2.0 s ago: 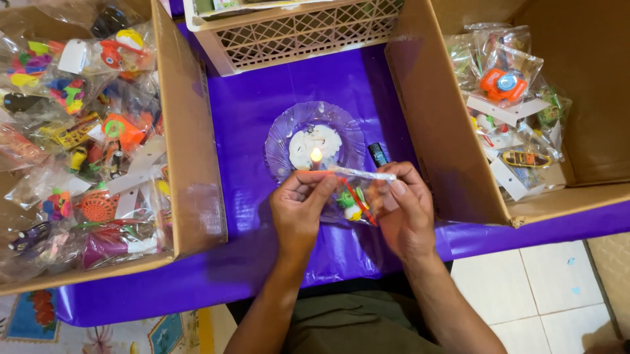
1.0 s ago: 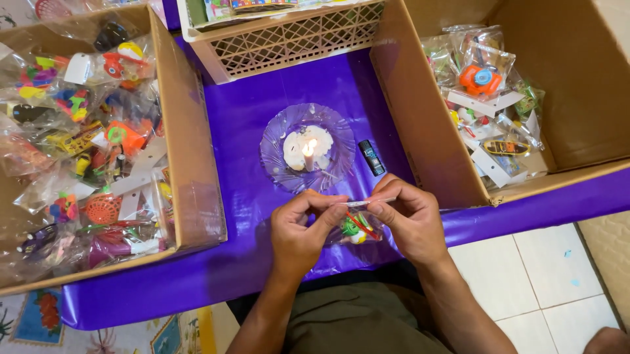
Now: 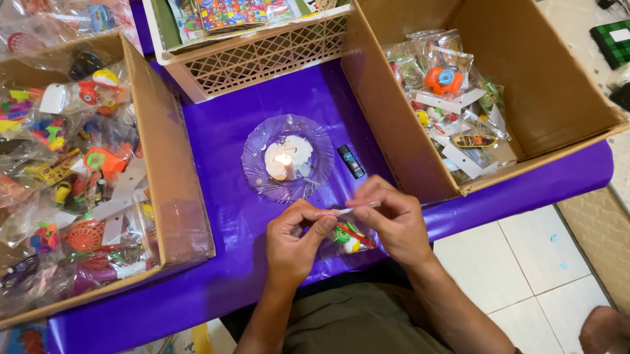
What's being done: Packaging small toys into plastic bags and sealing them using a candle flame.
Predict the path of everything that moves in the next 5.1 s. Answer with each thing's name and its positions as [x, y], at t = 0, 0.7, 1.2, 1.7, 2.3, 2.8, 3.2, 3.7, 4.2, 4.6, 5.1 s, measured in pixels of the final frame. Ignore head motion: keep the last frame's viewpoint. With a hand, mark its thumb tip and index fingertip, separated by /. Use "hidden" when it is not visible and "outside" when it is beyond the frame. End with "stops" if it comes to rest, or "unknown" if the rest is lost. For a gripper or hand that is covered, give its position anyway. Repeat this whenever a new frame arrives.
clear bag with green, yellow and red toy: [348, 234] [343, 234] [489, 168] [456, 147] [437, 134] hidden hidden hidden hidden hidden hidden
clear bag with dark toy car: [18, 272] [18, 272] [18, 272] [18, 272] [18, 272] [18, 272] [18, 272] hidden hidden hidden [78, 259]
left hand: [336, 215]/[333, 219] [334, 219]/[331, 211] [318, 222]/[323, 210] [302, 222]/[304, 211] [295, 220]/[298, 210] [296, 221]/[299, 212] [88, 304]/[88, 313] [57, 238]/[33, 213] [12, 258]/outside outside [48, 264]/outside
right hand: [352, 209]/[349, 205] [347, 227]/[343, 190] [513, 168]/[530, 128] [476, 103]/[466, 106] [439, 135]/[442, 142] [433, 99]/[424, 64] [299, 340]/[273, 312] [182, 315]/[137, 295] [167, 312]/[100, 279] stops

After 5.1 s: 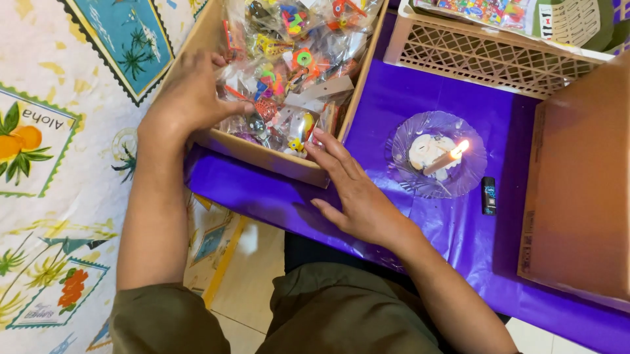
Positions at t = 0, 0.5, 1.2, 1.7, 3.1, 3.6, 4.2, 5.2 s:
clear bag with dark toy car: [252, 122] [258, 101] [396, 218] [434, 252] [410, 256] [413, 258] [414, 250] [412, 249]
left hand: [254, 111]/[223, 64] [247, 92]/[246, 39] [396, 214]/[394, 153] [431, 254]/[430, 223] [404, 225]/[407, 220] [405, 227]/[410, 222] [399, 225]/[403, 222] [394, 225]/[390, 231]
right hand: [315, 201]/[306, 146] [320, 203]/[313, 145] [419, 197]/[422, 194] [456, 246]/[453, 239] [427, 241]/[430, 234] [423, 234]/[425, 225] [429, 232]/[426, 224] [434, 237]/[428, 237]

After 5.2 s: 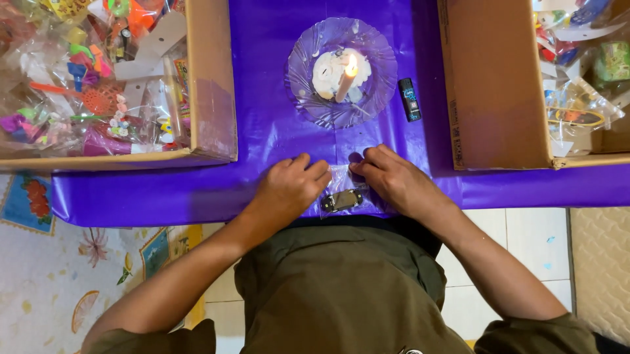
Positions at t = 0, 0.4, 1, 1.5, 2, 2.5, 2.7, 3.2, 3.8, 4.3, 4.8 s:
left hand: [320, 174]/[318, 181] [314, 181]/[332, 170] [312, 180]/[325, 170] [307, 185]/[318, 170] [306, 185]/[317, 170] [304, 186]/[315, 171] [303, 186]/[316, 171] [304, 181]/[316, 172] [331, 167]/[324, 165] [330, 170]/[327, 166] [330, 173]/[328, 167]
right hand: [362, 171]/[357, 173] [361, 173]/[354, 169] [373, 166]/[359, 171] [381, 163]/[366, 170] [356, 168]/[330, 168] [360, 169]/[342, 169] [364, 172]/[351, 169] [370, 172]/[359, 165] [352, 171]/[352, 168] stops

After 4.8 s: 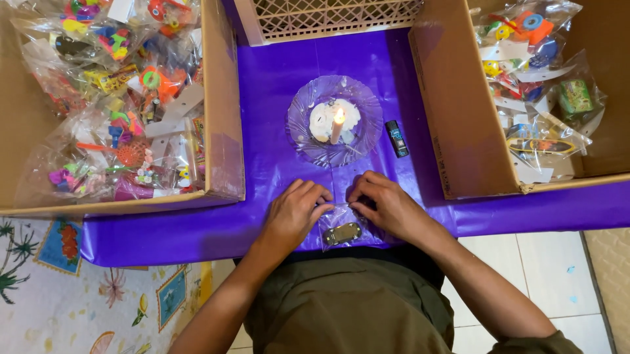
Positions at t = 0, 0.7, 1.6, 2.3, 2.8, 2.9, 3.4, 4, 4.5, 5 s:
clear bag with dark toy car: [342, 229] [342, 227] [342, 227] [343, 226] [342, 227] [341, 228] [342, 226] [341, 228] [341, 227] [339, 213]
left hand: [329, 207]/[327, 202] [322, 207]/[321, 211] [323, 217]/[330, 210] [313, 227]/[331, 205] [312, 233]/[329, 207] [311, 232]/[329, 207] [314, 234]/[328, 207] [332, 204]/[322, 211] stops
right hand: [350, 207]/[351, 201] [354, 204]/[350, 204] [356, 207]/[338, 206] [377, 205]/[362, 207] [372, 201]/[347, 199] [362, 207]/[337, 208] [377, 209]/[357, 207] [352, 207]/[350, 205] [350, 209]/[352, 205] [343, 209]/[345, 194]

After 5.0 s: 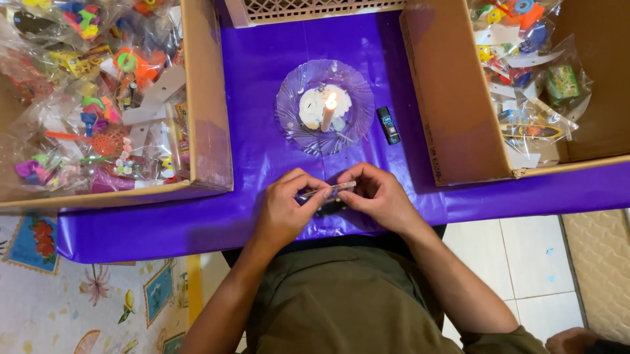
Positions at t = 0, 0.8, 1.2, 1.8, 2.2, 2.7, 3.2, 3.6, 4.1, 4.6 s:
clear bag with dark toy car: [332, 202] [367, 194] [353, 197] [335, 177] [318, 160] [309, 153] [308, 144] [308, 145] [296, 144] [298, 141]
left hand: [328, 193]/[326, 191] [339, 175]/[344, 173] [319, 178]/[320, 175] [304, 158]/[305, 158] [292, 136]/[292, 139] [281, 129]/[280, 134] [280, 126]/[279, 122] [279, 126]/[280, 130] [262, 123]/[263, 134] [263, 118]/[265, 130]
right hand: [335, 197]/[337, 183] [387, 173]/[386, 177] [370, 178]/[372, 179] [351, 152]/[352, 153] [343, 132]/[340, 133] [334, 126]/[337, 130] [332, 115]/[339, 125] [331, 112]/[334, 119] [315, 108]/[321, 118] [320, 107]/[319, 115]

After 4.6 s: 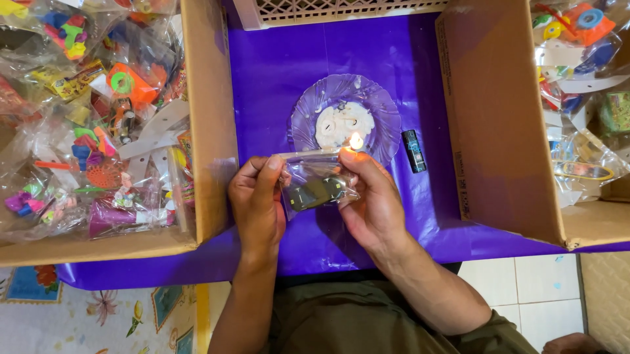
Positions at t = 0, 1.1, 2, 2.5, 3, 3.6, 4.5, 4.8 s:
clear bag with dark toy car: [316, 188] [351, 181] [389, 181] [389, 179] [369, 179] [341, 181] [325, 183] [342, 182]
left hand: [277, 158]/[279, 169] [315, 152]/[315, 162] [361, 148]/[358, 158] [360, 143]/[361, 155] [337, 145]/[338, 154] [308, 150]/[309, 159] [290, 153]/[292, 161] [308, 150]/[308, 159]
right hand: [343, 153]/[342, 163] [378, 146]/[387, 164] [423, 150]/[434, 167] [422, 151]/[426, 163] [402, 148]/[402, 158] [372, 145]/[384, 167] [355, 149]/[369, 170] [373, 146]/[387, 172]

